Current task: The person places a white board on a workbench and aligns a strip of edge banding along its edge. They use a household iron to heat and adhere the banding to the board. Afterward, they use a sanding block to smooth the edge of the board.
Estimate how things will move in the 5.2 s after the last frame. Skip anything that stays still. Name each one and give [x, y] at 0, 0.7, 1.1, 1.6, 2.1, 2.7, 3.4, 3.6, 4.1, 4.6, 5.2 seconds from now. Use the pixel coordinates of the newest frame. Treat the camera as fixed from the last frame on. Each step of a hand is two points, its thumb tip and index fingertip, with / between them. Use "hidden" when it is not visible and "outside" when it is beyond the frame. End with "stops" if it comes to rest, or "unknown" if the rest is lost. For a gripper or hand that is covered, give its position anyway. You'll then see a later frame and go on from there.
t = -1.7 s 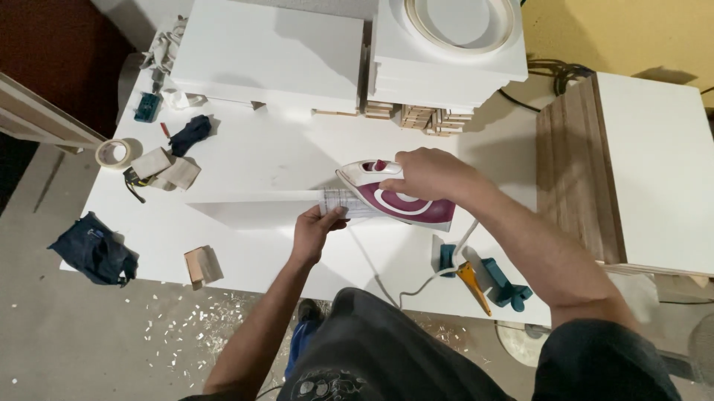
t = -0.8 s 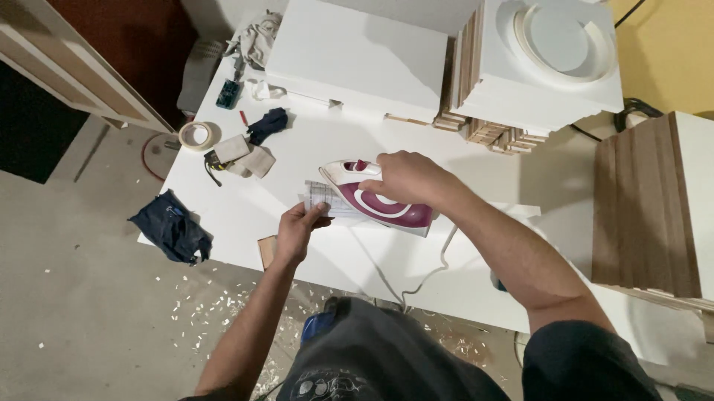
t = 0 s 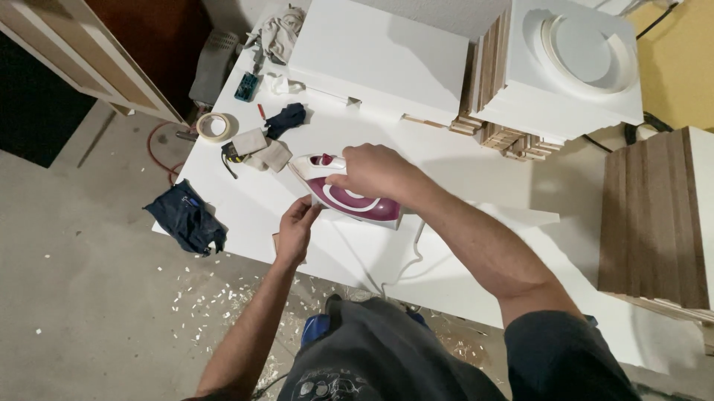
purple and white clothes iron: [348, 192] [407, 195] [486, 207] [573, 222] [637, 215] [589, 230] [582, 238] stops
folded printed paper strip: [317, 203] [349, 196] [395, 205] [438, 212] [458, 209] [456, 192] stops
wooden sanding block: [277, 244] [277, 244] [277, 244] [277, 244] [277, 244] [277, 244] [297, 239] [297, 236] [326, 249] [404, 276] [558, 237]
left hand: [323, 204]/[324, 195] [351, 204]/[348, 205] [408, 212]/[405, 213] [461, 221]/[455, 220] [468, 209]/[462, 225] [290, 219]/[285, 218] [297, 230]/[287, 226] [300, 203]/[284, 220] [318, 219]/[313, 235] [405, 241]/[404, 257] [353, 234]/[321, 230]
right hand: [329, 179]/[353, 168] [392, 187]/[416, 178] [480, 199]/[496, 190] [577, 214]/[585, 206] [652, 226]/[666, 239] [577, 243]/[591, 253] [563, 251]/[571, 258] [571, 265]/[575, 273] [411, 277]/[407, 278] [407, 289]/[403, 266] [559, 255]/[560, 227]

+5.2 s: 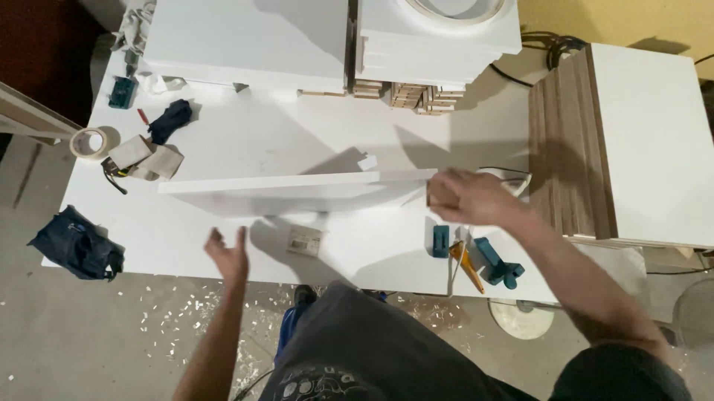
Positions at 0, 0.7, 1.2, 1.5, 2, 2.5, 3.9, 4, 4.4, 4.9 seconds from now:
white board: [299, 192] [313, 192] [297, 194] [295, 202] [317, 204] [304, 190] [318, 197] [317, 196] [316, 202] [302, 192]
wooden sanding block: [435, 193] [352, 174] [167, 184] [122, 190] [215, 191] [358, 179] [266, 177] [226, 179] [131, 187] [344, 171]
left hand: [248, 228]/[216, 229] [228, 203]/[205, 187] [229, 198]/[207, 185] [232, 203]/[209, 187] [226, 197]/[203, 191] [222, 199]/[200, 191] [228, 200]/[211, 188] [230, 199]/[212, 187] [232, 200]/[213, 183] [224, 204]/[204, 188]
right hand: [435, 213]/[437, 181] [359, 194]/[362, 170] [191, 209]/[214, 185] [153, 210]/[166, 181] [240, 203]/[239, 172] [363, 195]/[365, 166] [273, 196]/[279, 172] [236, 198]/[244, 173] [148, 204]/[160, 179] [348, 190]/[349, 169]

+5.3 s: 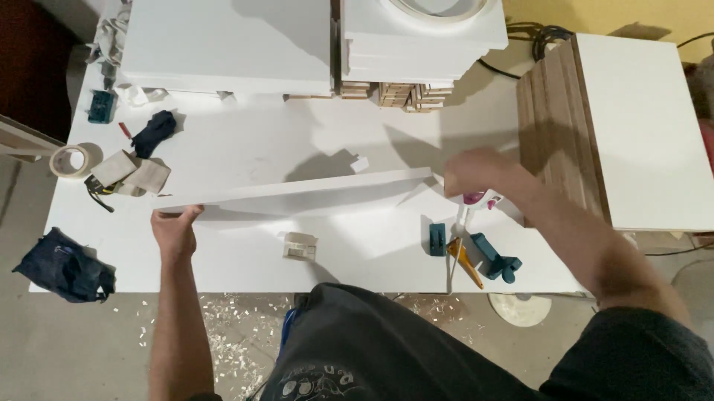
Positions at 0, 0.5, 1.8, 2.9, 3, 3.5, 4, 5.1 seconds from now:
wooden sanding block: [451, 180] [413, 201] [411, 206] stops
teal end cutter with handle: [495, 260] [495, 260] [281, 250] [172, 216] [173, 211] [171, 198] [172, 200] [201, 202]
left hand: [206, 213]/[181, 196] [201, 207]/[169, 189] [277, 282]/[243, 255] [121, 219]/[155, 213] [128, 224]/[154, 203] [105, 218]/[141, 196] [134, 178]/[151, 192] [146, 176]/[182, 160]
right hand: [446, 192]/[447, 184] [404, 207]/[414, 189] [291, 237]/[300, 237] [176, 237]/[164, 214] [177, 232]/[166, 209] [190, 216]/[194, 198] [181, 217]/[186, 200] [355, 190]/[365, 175]

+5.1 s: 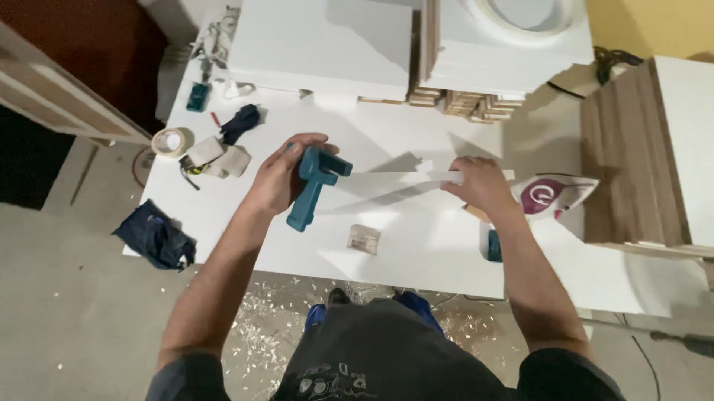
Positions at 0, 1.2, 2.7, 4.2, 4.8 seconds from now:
white board: [385, 188] [417, 190] [366, 192] [377, 189] [388, 190]
teal end cutter with handle: [315, 180] [479, 160] [500, 174] [570, 271] [570, 271]
left hand: [299, 146]/[324, 136] [525, 141]/[512, 146] [490, 189]/[492, 163] [388, 184]/[401, 156] [347, 242]/[347, 240]
right hand: [445, 185]/[453, 172] [479, 184]/[486, 180] [506, 160]/[499, 153] [448, 243]/[451, 222] [380, 242]/[386, 226]

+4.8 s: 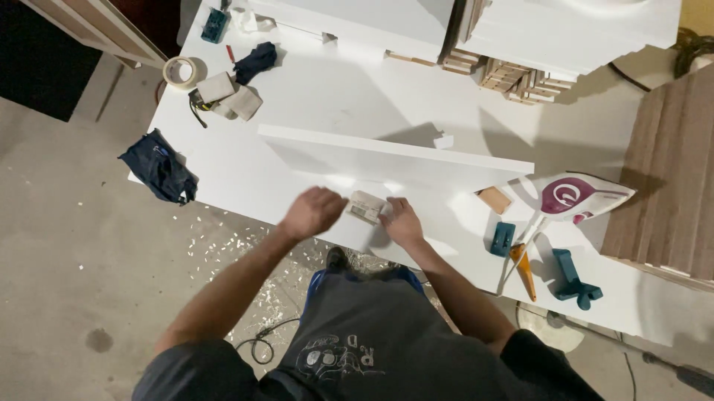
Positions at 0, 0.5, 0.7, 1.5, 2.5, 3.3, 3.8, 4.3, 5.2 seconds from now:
white board: [394, 164] [394, 164] [390, 165] [367, 225] [374, 219] stops
sandpaper piece: [365, 207] [451, 234] [516, 201] [525, 187] stops
small teal edge trimmer: [502, 238] [502, 238] [502, 238] [502, 238] [502, 238] [442, 287] [267, 268] [259, 251] [338, 270]
left hand: [341, 210]/[342, 208] [245, 176]/[229, 152] [260, 132]/[260, 144] [284, 208]/[276, 184] [387, 241]/[410, 222] [385, 244]/[407, 224] [384, 244]/[402, 225] [382, 243]/[400, 223] [378, 247]/[396, 236]
right hand: [378, 215]/[388, 199] [461, 243]/[465, 238] [508, 228]/[527, 220] [437, 279]/[423, 277] [476, 274]/[479, 281] [445, 285]/[463, 286] [275, 270]/[285, 272] [265, 252]/[277, 255] [347, 270]/[355, 275]

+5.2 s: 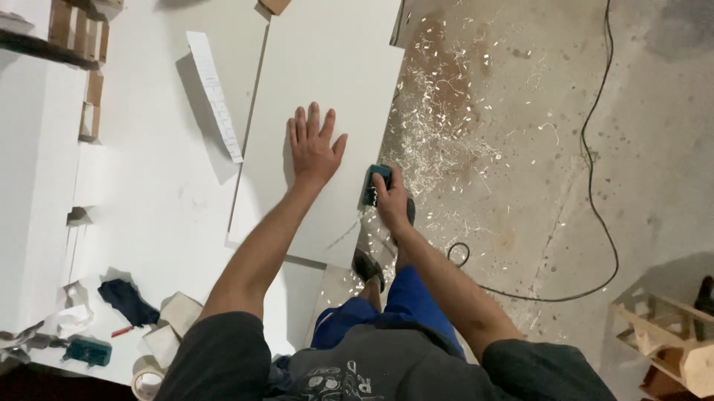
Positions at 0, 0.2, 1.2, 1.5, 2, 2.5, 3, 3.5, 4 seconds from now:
wooden sanding block: [274, 6] [274, 6] [274, 6] outside outside [431, 125] [414, 259] [382, 278] [375, 285]
sandpaper piece: outside outside outside outside outside [388, 105] [390, 237] [365, 300] [367, 301]
small teal edge trimmer: [376, 185] [394, 120] outside outside stops
left hand: [347, 136]/[332, 113] [349, 136]/[339, 113] [351, 125]/[343, 105] [347, 128]/[339, 103] [347, 133]/[338, 108] [345, 129]/[337, 110] [373, 216]/[377, 214] [373, 280]/[382, 271] [384, 291]/[382, 275]
right hand: [376, 174]/[382, 164] [391, 107]/[397, 101] outside outside outside [447, 126]/[413, 112] [415, 282]/[405, 253] [388, 299]/[382, 278] [376, 342]/[368, 288]

